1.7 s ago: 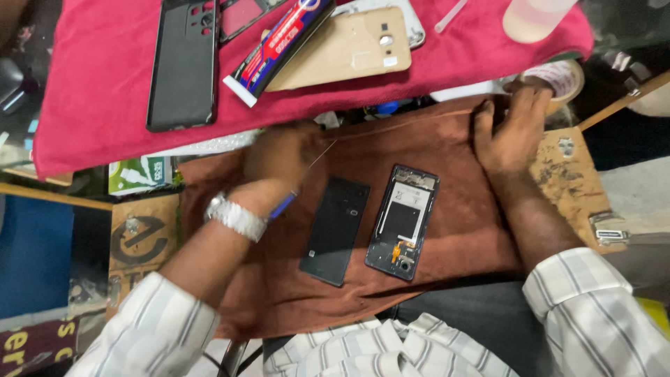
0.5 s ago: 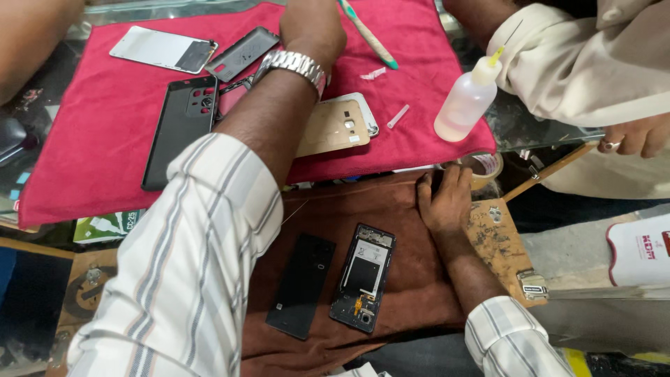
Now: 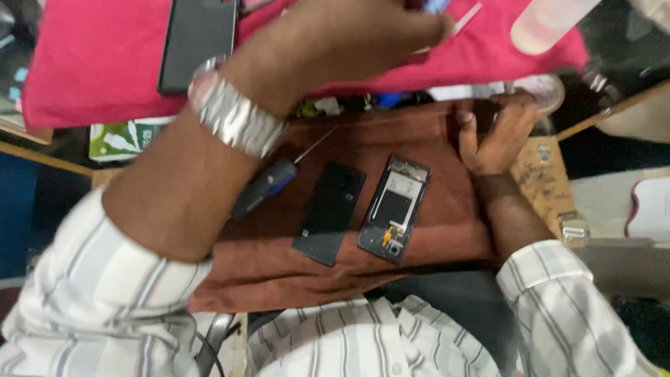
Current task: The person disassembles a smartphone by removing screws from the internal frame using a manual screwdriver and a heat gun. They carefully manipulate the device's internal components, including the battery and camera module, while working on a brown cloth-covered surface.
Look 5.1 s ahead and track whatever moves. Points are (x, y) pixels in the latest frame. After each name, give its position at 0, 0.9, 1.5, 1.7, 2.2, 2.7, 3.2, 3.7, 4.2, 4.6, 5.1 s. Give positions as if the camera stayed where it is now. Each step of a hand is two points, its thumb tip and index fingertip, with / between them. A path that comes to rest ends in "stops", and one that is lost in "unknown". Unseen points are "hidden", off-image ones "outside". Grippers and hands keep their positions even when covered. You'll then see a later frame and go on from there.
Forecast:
opened smartphone with exposed battery: (394, 208) (399, 219) (481, 266) (406, 260) (318, 234) (330, 231) (332, 232) (330, 221) stops
blue precision screwdriver: (435, 6) (518, 266) (613, 320) (512, 303) (550, 375) outside outside outside outside outside outside
left hand: (434, 75)/(428, 44) (399, 275)/(389, 193) (387, 307)/(461, 222) (406, 351)/(409, 204) (212, 233)/(343, 201) (219, 214)/(368, 204) (221, 215)/(366, 218) (227, 210)/(370, 219) (234, 207)/(369, 222) (227, 210)/(369, 215) (233, 212)/(375, 221)
right hand: (467, 113)/(500, 93) (507, 246)/(501, 227) (561, 271)/(559, 232) (476, 274)/(479, 237) (524, 364)/(528, 308) (457, 353)/(483, 340) (457, 357)/(479, 353) (445, 348)/(467, 348) (441, 339)/(464, 341) (444, 339)/(470, 340) (442, 335)/(465, 335)

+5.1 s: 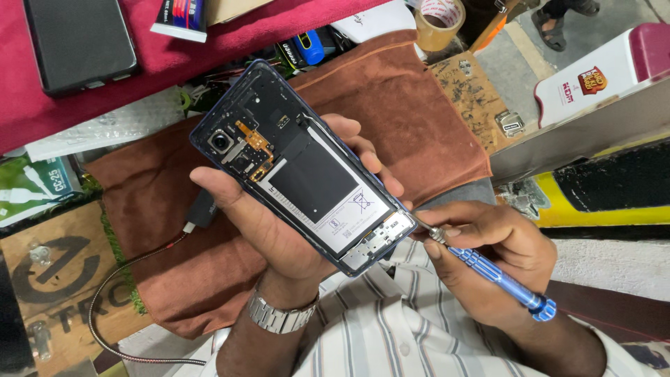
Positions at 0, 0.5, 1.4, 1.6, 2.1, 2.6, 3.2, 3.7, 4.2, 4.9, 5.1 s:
opened smartphone with exposed battery: (304, 169) (305, 170) (302, 166) (306, 169) (311, 171) (311, 171) (316, 175) (316, 171) (324, 173) (326, 172) (339, 174)
blue precision screwdriver: (490, 272) (496, 274) (490, 274) (489, 272) (486, 272) (486, 277) (482, 280) (472, 270) (470, 269) (465, 227) (450, 231)
left hand: (191, 185)/(347, 147) (192, 180)/(346, 143) (189, 172)/(346, 142) (195, 173)/(342, 137) (203, 170)/(351, 153) (201, 167)/(352, 146) (209, 169)/(357, 145) (218, 165)/(360, 144) (226, 160)/(366, 144) (231, 179)/(357, 137) (264, 194)/(380, 153)
right hand: (434, 245)/(455, 235) (437, 244)/(461, 238) (432, 250)/(456, 240) (430, 246)/(451, 239) (426, 246)/(447, 237) (426, 247)/(455, 240) (424, 246)/(451, 244) (416, 239)/(440, 235) (415, 241)/(442, 234) (409, 212)/(411, 190) (405, 203)/(412, 197)

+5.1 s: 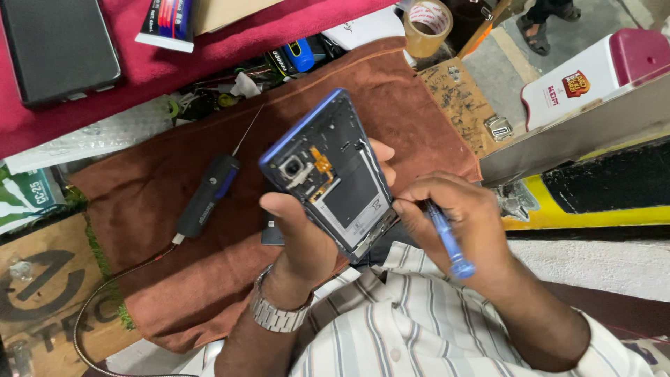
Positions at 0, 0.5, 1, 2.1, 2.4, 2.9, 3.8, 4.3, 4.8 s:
opened smartphone with exposed battery: (333, 180) (321, 170) (354, 187) (348, 175) stops
blue precision screwdriver: (444, 234) (466, 243) (471, 197) (408, 200) (438, 214) (412, 227) (413, 227) (410, 226) (405, 225)
left hand: (257, 204)/(373, 158) (237, 159)/(354, 143) (356, 167)/(334, 154) (341, 228)/(326, 166) (374, 233)/(359, 176) (362, 201)/(352, 186) (364, 206)/(366, 179) (367, 205)/(366, 182) (368, 201)/(368, 179)
right hand: (399, 206)/(406, 200) (431, 204)/(424, 208) (435, 191)/(451, 163) (387, 196)/(388, 171) (416, 200)/(410, 191) (394, 224)/(405, 212) (392, 223)/(399, 213) (388, 222)/(395, 210) (385, 215)/(395, 207)

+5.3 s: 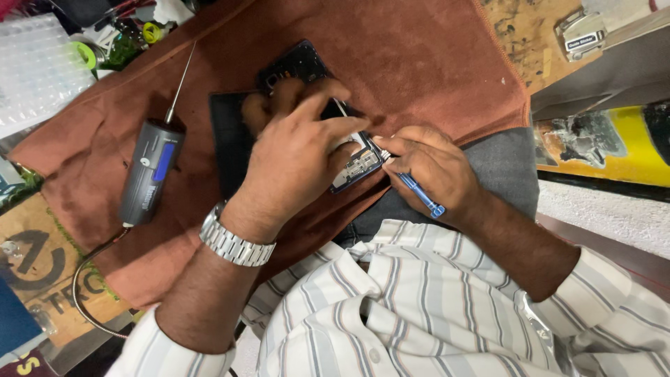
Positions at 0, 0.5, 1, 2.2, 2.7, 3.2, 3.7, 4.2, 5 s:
blue precision screwdriver: (409, 183) (425, 183) (413, 188) (408, 182) (409, 176) (414, 179) (409, 175) (416, 166) (419, 175)
left hand: (358, 153)/(365, 125) (362, 144)/(364, 136) (360, 142)/(360, 133) (362, 123)/(367, 122) (367, 123)/(373, 121) (364, 128)/(370, 123) stops
right hand: (384, 166)/(395, 164) (390, 173)/(403, 163) (389, 177)/(393, 167) (385, 172)/(401, 164) (384, 166)/(400, 158) (387, 166)/(405, 160) (383, 163)/(400, 156) (387, 157)/(404, 147) (389, 165)/(398, 157)

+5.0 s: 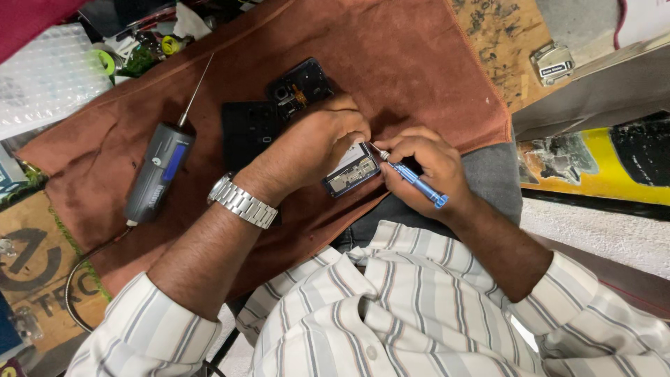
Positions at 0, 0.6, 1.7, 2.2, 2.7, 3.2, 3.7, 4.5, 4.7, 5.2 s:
blue precision screwdriver: (411, 178) (411, 184) (427, 173) (401, 175) (409, 132) (400, 118) (406, 121) (403, 132) (405, 134) (401, 129)
left hand: (364, 137)/(363, 142) (362, 133)/(367, 136) (322, 111)/(327, 126) (318, 150)/(309, 148) (298, 149)/(289, 157) (319, 189)/(306, 121) (326, 195)/(310, 121) (318, 181)/(310, 120) (316, 176)/(310, 122) (315, 175)/(311, 123)
right hand: (384, 169)/(393, 161) (388, 168)/(387, 159) (398, 151)/(391, 138) (369, 154)/(364, 143) (374, 132)/(376, 127) (374, 133)/(378, 131) (377, 130)/(379, 131) (384, 143)/(389, 138) (379, 145)/(389, 143) (380, 143)/(385, 143)

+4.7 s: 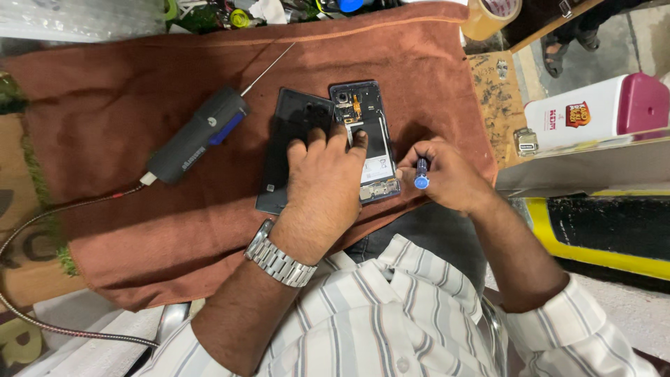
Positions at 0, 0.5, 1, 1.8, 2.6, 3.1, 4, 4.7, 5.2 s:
opened smartphone with exposed battery: (365, 142) (364, 140) (366, 140) (367, 140) (377, 125) (395, 129) (395, 129) (400, 127) (410, 144)
blue precision screwdriver: (422, 172) (421, 167) (411, 154) (421, 148) (483, 140) hidden hidden (494, 167) (485, 155)
left hand: (348, 187)/(360, 138) (349, 185)/(361, 139) (348, 181)/(362, 138) (354, 197)/(364, 135) (361, 187)/(380, 122) (383, 150)/(429, 126) (377, 175)/(425, 161) (368, 150)/(428, 120) (384, 172)/(445, 116)
right hand: (398, 176)/(405, 177) (401, 174)/(403, 175) (399, 164)/(409, 164) (399, 164)/(406, 169) (431, 141)/(434, 152) outside outside/(633, 137) (492, 137)/(458, 144) (475, 133)/(461, 131)

